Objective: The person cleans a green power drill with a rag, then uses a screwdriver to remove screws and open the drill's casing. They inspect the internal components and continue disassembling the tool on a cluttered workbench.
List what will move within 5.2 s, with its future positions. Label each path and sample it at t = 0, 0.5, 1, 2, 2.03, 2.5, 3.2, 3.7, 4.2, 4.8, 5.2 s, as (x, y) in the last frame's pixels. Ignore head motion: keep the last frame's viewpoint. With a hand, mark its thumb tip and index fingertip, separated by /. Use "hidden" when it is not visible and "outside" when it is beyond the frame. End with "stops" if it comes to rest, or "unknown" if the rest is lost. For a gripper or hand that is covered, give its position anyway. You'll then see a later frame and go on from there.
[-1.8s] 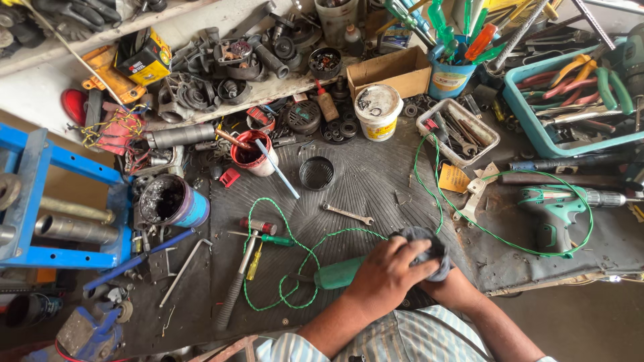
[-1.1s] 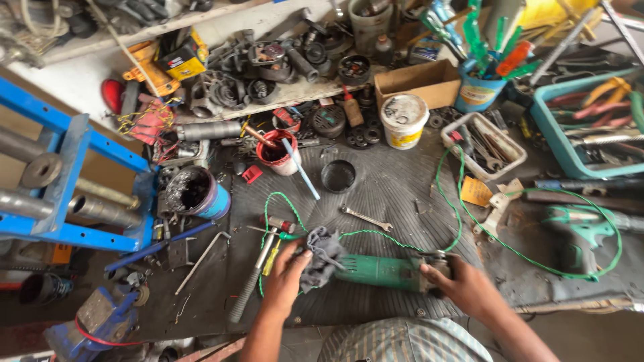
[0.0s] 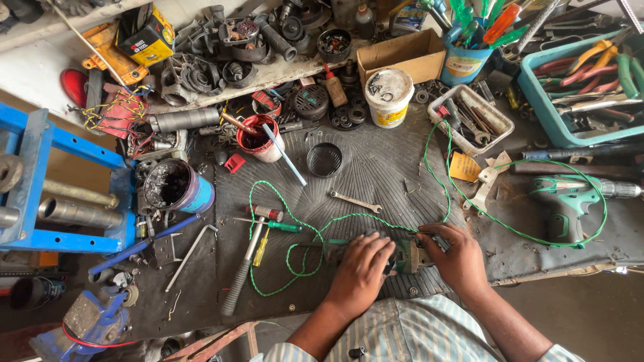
green angle grinder: (392, 254) (399, 252) (383, 249) (386, 253) (386, 253) (382, 250) (383, 255) (385, 256) (361, 271) stops
dark grey rag: (386, 261) (386, 258) (399, 252) (377, 287) (374, 284) (402, 248) (309, 240) (309, 240) (309, 240) (307, 238) (285, 209)
blue toothbrush: (285, 155) (285, 155) (285, 155) (285, 155) (285, 155) (285, 155) (285, 156) (313, 144) (386, 199) (388, 239) (369, 254)
left hand: (383, 270)/(390, 242) (392, 272)/(394, 243) (415, 263)/(396, 242) (382, 283)/(384, 282) (383, 283)/(384, 281) (392, 264)/(406, 250) (302, 171)/(292, 173) (324, 165)/(312, 172) (371, 242)/(362, 238) (289, 282)/(288, 254) (241, 232)/(249, 221)
right hand: (422, 237)/(423, 229) (408, 275)/(425, 226) (411, 274)/(426, 226) (416, 276)/(432, 227) (416, 276)/(431, 227) (412, 276)/(429, 227) (413, 278)/(431, 231) (415, 284)/(433, 229) (368, 234)/(362, 233) (374, 296)/(366, 278) (357, 317)/(346, 305)

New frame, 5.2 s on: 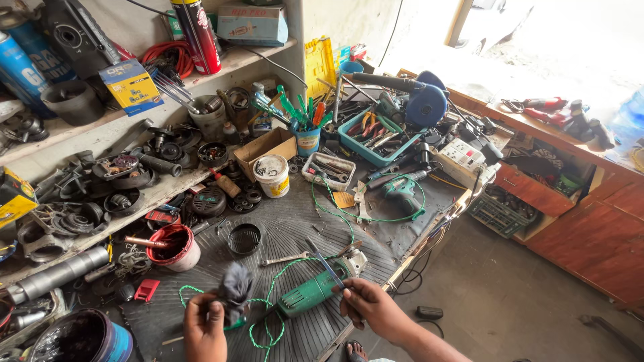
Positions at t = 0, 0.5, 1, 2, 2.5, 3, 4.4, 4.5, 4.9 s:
dark grey rag: (234, 289) (311, 288) (321, 298) (231, 271) (216, 276) stops
blue toothbrush: (326, 263) (284, 288) (289, 284) (353, 288) (350, 278) (349, 275) (376, 291) (356, 282) (355, 285)
left hand: (221, 300)/(219, 295) (317, 307)/(300, 291) (309, 306)/(308, 303) (255, 293)/(232, 270) (309, 305)/(294, 276) (311, 297)/(303, 274) stops
right hand: (347, 291)/(335, 293) (324, 335)/(318, 319) (321, 345)/(325, 340) (379, 319)/(372, 296) (367, 313)/(359, 286) (378, 318)/(364, 285) (384, 301)/(386, 295) (377, 289)/(380, 297) (364, 303)/(370, 315)

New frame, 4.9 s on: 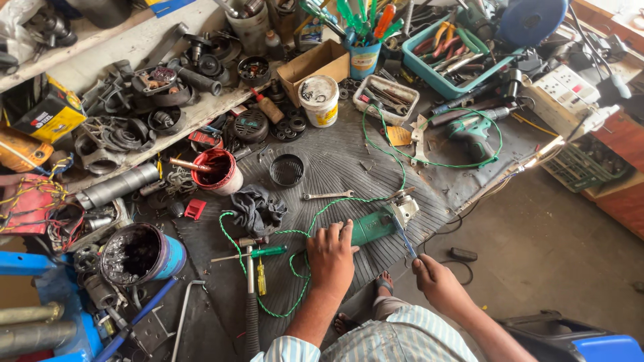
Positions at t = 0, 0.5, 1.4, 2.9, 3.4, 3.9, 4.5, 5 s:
green angle grinder: (372, 225) (373, 226) (371, 228) (371, 228) (366, 231) (365, 231) (360, 213) (345, 217)
dark grey rag: (259, 209) (259, 209) (259, 209) (382, 211) (322, 244) (310, 255) (316, 242) (379, 205)
blue toothbrush: (404, 238) (403, 238) (435, 253) (432, 141) stops
left hand: (356, 246)/(349, 221) (356, 249)/(350, 223) (267, 237)/(253, 214) (403, 219)/(391, 187) (328, 230)/(328, 217) (318, 243)/(319, 234) (335, 233)/(319, 229) (390, 217)/(391, 200)
right hand: (414, 261)/(418, 273) (413, 262)/(412, 280) (457, 274)/(460, 267) (427, 214)/(417, 167) (420, 219)/(411, 175) (423, 223)/(410, 174) (421, 186)/(427, 172) (409, 196)/(395, 174)

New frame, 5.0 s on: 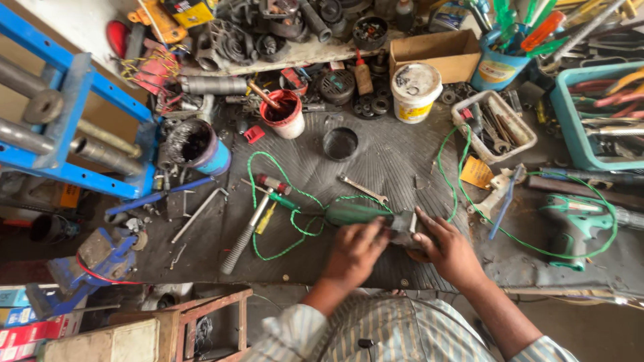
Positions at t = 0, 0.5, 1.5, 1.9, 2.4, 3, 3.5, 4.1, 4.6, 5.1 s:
green angle grinder: (370, 217) (381, 227) (393, 234) (408, 257) (429, 266) (426, 267) (441, 261) (443, 254) (477, 244) (475, 221)
dark grey rag: (396, 227) (269, 216) (222, 207) stops
green twisted power cord: (354, 196) (354, 196) (354, 196) (354, 196) (299, 230) (345, 196) (360, 198) (364, 197) (404, 223) (366, 206)
left hand: (378, 245)/(389, 229) (254, 212)/(241, 206) (366, 250)/(375, 213) (361, 284)/(378, 239) (262, 235)/(261, 228) (410, 264)/(405, 253) (458, 278)/(461, 265) (434, 277)/(428, 255) (378, 218)/(391, 203) (459, 288)/(465, 273)
right hand: (417, 238)/(419, 208) (414, 264)/(422, 217) (417, 246)/(418, 230) (424, 291)/(434, 235) (444, 273)/(452, 250) (438, 262)/(471, 215) (453, 298)/(514, 197) (458, 265)/(512, 210) (510, 241)/(562, 214) (475, 225)/(576, 214)

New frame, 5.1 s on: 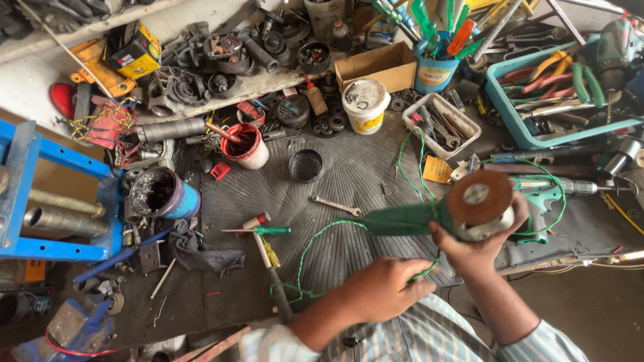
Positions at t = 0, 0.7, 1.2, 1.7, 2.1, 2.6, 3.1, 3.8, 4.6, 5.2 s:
green angle grinder: (443, 216) (435, 194) (403, 226) (396, 247) (430, 201) (409, 230) (437, 232) (447, 213) (452, 190) (453, 206)
green twisted power cord: (337, 223) (364, 213) (373, 226) (380, 236) (414, 228) (406, 230) (399, 235) (406, 230) (429, 200) (412, 229)
left hand: (429, 287)/(433, 272) (406, 265)/(394, 265) (340, 191)/(339, 188) (362, 196)/(359, 196) (405, 279)/(398, 278) (385, 202)/(380, 197) (338, 189)/(339, 192) (367, 207)/(362, 201) (402, 203)/(406, 193) (329, 155)/(334, 155)
right hand: (433, 224)/(514, 197) (432, 197)/(515, 176) (424, 217)/(453, 167) (423, 226)/(434, 185) (452, 197)/(509, 179) (445, 208)/(448, 180) (446, 235)/(472, 171) (472, 207)/(504, 155) (509, 172)/(497, 159) (479, 202)/(512, 141)

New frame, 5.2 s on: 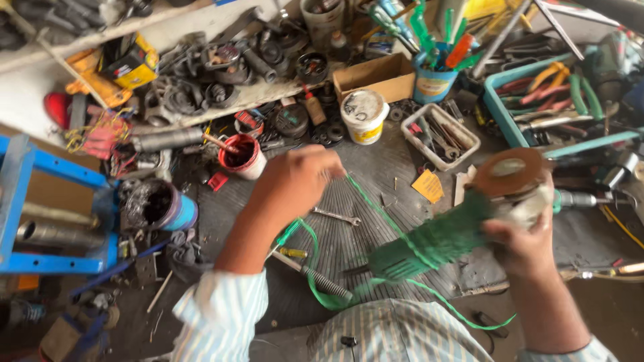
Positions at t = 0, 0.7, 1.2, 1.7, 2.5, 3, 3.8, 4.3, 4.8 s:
green angle grinder: (455, 229) (463, 240) (460, 249) (500, 220) (429, 232) (412, 361) outside outside outside
green twisted power cord: (413, 246) (459, 242) (438, 261) (459, 221) (415, 226) (421, 346) outside outside outside
left hand: (329, 175)/(334, 175) (373, 204)/(390, 193) (373, 213)/(376, 207) (357, 223)/(366, 221) (446, 280)/(451, 278) (380, 280)/(397, 275) outside outside outside
right hand: (482, 227)/(514, 165) (514, 210)/(491, 181) (493, 237)/(521, 179) (496, 233)/(581, 191) (478, 215)/(499, 188) (476, 342)/(450, 310) outside outside outside

